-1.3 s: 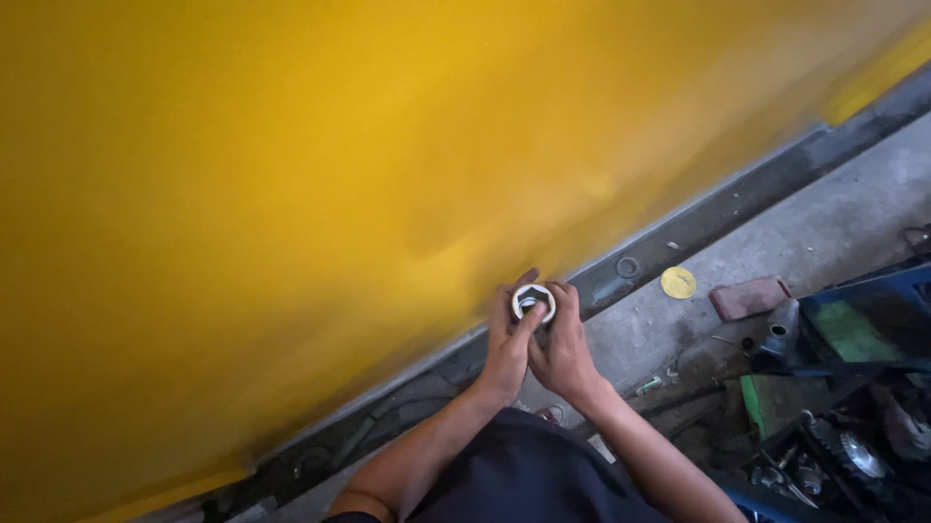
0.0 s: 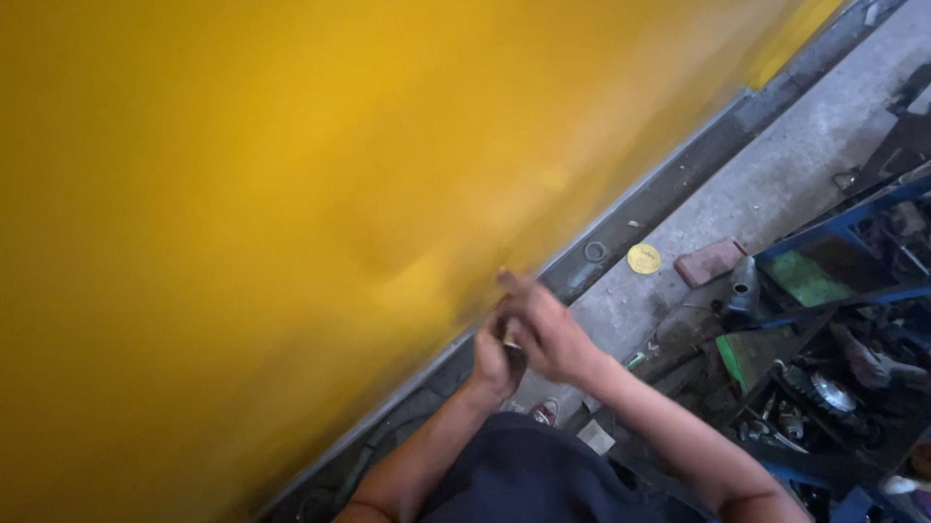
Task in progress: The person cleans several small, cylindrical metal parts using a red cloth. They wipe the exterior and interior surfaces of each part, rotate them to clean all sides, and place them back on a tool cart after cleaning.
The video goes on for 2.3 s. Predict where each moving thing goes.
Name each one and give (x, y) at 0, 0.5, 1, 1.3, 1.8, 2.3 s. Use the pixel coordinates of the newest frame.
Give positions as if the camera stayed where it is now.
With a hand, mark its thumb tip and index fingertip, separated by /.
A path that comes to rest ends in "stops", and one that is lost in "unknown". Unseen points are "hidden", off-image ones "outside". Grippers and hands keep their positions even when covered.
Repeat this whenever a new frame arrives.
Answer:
cylindrical metal hex socket: (512, 334) (510, 324) (502, 327) (506, 332) (492, 335) hidden
dark red cloth: hidden hidden hidden (524, 325) (517, 347) (476, 350)
left hand: (499, 307)/(518, 292) (482, 297)/(507, 274) (487, 293)/(512, 267) (493, 294)/(515, 276) (456, 301)/(492, 281) (421, 342)/(448, 311)
right hand: (518, 312)/(508, 297) (513, 312)/(495, 294) (517, 333)/(496, 317) (514, 333)/(511, 317) (500, 329)/(494, 316) (466, 366)/(458, 356)

